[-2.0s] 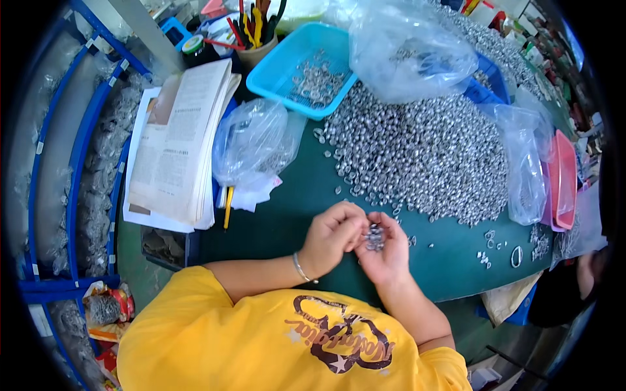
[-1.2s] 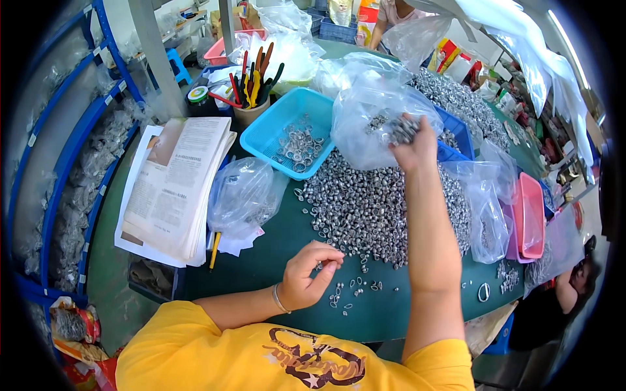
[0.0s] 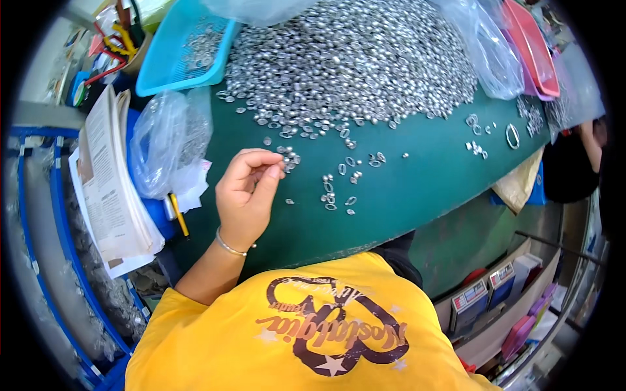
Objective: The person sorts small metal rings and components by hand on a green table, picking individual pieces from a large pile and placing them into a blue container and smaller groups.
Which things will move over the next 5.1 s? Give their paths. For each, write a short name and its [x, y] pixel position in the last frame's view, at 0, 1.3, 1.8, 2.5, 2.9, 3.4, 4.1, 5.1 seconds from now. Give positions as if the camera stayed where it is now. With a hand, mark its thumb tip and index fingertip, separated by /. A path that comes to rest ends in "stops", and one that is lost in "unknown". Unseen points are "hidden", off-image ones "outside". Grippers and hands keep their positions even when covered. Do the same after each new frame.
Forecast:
left hand: [276, 167]/[278, 159] [309, 174]/[314, 163] [334, 179]/[338, 171] [350, 179]/[354, 173] [342, 137]/[344, 131] [339, 130]/[343, 133] [351, 176]/[352, 171] [355, 204]/[358, 201]
right hand: [411, 302]/[406, 300] [419, 302]/[422, 293] [359, 161]/[356, 154] [385, 178]/[383, 171] [408, 144]/[404, 135] [384, 164]/[383, 161] [390, 161]/[393, 154] [401, 165]/[397, 160]

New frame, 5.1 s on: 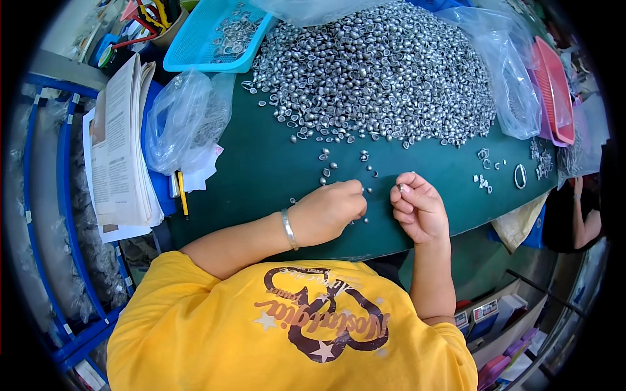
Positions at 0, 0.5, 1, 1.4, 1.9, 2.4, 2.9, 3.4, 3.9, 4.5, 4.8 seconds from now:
small oval metal ring: hidden [356, 183] [337, 177] [334, 185] [322, 203] hidden hidden hidden hidden hidden hidden
left hand: [355, 214]/[359, 212] [356, 183]/[360, 175] [330, 175]/[336, 168] [326, 182]/[332, 171] [317, 205]/[321, 192] [294, 202]/[298, 201] [321, 190]/[329, 193] [256, 129]/[268, 130] [196, 112]/[196, 111] [303, 156]/[300, 145] [295, 155]/[293, 150]
right hand: [406, 185]/[403, 179] [409, 145]/[412, 142] [388, 180]/[387, 172] [348, 195]/[350, 191] [354, 206]/[351, 201] [342, 212]/[341, 208] [381, 175]/[372, 184] [358, 186]/[352, 186] [390, 179]/[382, 176] [356, 192]/[344, 166] [333, 145]/[329, 138]

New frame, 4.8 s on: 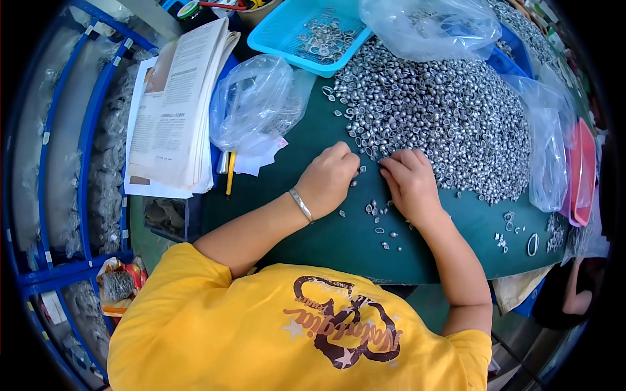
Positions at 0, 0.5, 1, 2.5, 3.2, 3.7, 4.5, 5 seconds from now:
small oval metal ring: hidden [370, 195] [364, 202] [394, 212] [383, 217] hidden hidden hidden
small silver metal cap: hidden [389, 183] [405, 202] hidden hidden hidden hidden hidden
left hand: [353, 172]/[353, 167] [364, 191]/[373, 188] [366, 202]/[374, 195] [390, 207]/[399, 205] [381, 216]/[391, 207] [375, 230]/[377, 224] [389, 205]/[396, 202] [371, 187]/[384, 183]
right hand: [391, 173]/[389, 166] [395, 185]/[390, 181] [406, 199]/[400, 192] [417, 203]/[411, 199] [441, 202]/[432, 203] [417, 172]/[419, 171] [434, 175]/[436, 172] [440, 182]/[440, 177]

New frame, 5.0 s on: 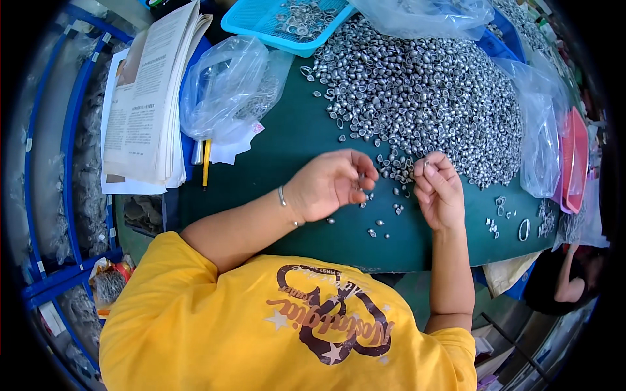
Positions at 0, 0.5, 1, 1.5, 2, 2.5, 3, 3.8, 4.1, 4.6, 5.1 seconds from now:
left hand: [356, 171]/[370, 166] [372, 134]/[373, 129] [376, 122]/[375, 119] [376, 154]/[374, 151] [368, 164]/[371, 159] [369, 170]/[371, 165] [376, 181]/[375, 173] [378, 185]/[387, 183] [373, 185]/[382, 184] [369, 136]/[369, 134] [385, 124]/[376, 123]
right hand: [430, 165]/[431, 159] [384, 144]/[391, 142] [410, 167]/[408, 168] [462, 174]/[454, 176] [417, 172]/[414, 154] [421, 174]/[420, 148] [398, 176]/[399, 169] [404, 188]/[400, 182] [421, 176]/[416, 171] [400, 142]/[403, 140] [419, 155]/[415, 148]

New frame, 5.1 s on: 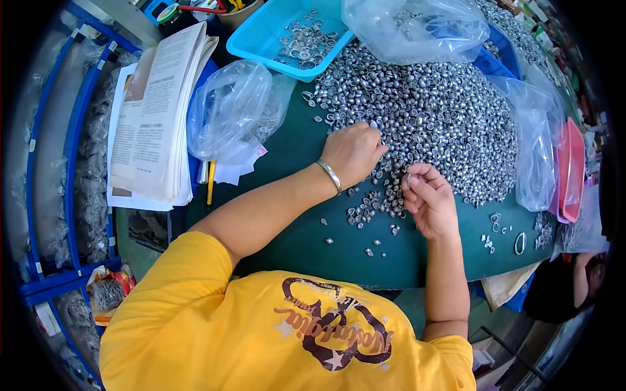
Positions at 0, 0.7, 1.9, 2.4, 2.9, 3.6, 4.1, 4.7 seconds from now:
left hand: [382, 147]/[373, 147] [368, 180]/[370, 175] [368, 198]/[373, 198] [355, 148]/[355, 145] [357, 154]/[357, 149] [375, 192]/[378, 188] [368, 191]/[373, 189] [366, 192]/[372, 191]
right hand: [413, 177]/[409, 170] [409, 186]/[402, 184] [381, 205]/[378, 193] [401, 162]/[395, 160] [411, 172]/[412, 165] [413, 173]/[415, 175] [403, 200]/[404, 199] [405, 204]/[405, 202]

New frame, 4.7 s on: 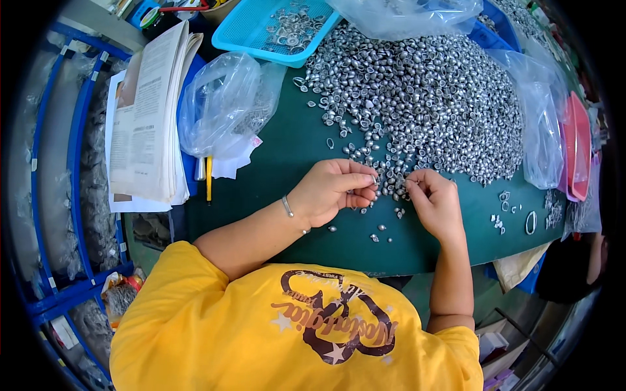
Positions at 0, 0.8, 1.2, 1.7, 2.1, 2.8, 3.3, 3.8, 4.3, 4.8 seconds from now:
small oval metal piece: [377, 181] [386, 201] [386, 203] hidden hidden hidden hidden hidden hidden hidden
left hand: [367, 177]/[373, 176] [379, 199]/[381, 195] [376, 200]/[383, 194] [373, 195]/[383, 195] [373, 193]/[380, 191] [381, 197]/[389, 196] [321, 123]/[331, 141] [237, 76]/[238, 70] [357, 149]/[361, 143] [390, 186]/[393, 181]
right hand: [409, 188]/[410, 185] [396, 201]/[395, 199] [392, 207]/[388, 195] [416, 153]/[413, 151] [397, 164]/[399, 163] [415, 182]/[407, 178] [393, 199]/[385, 192] [454, 215]/[450, 211] [425, 211]/[430, 204] [417, 215]/[415, 213]

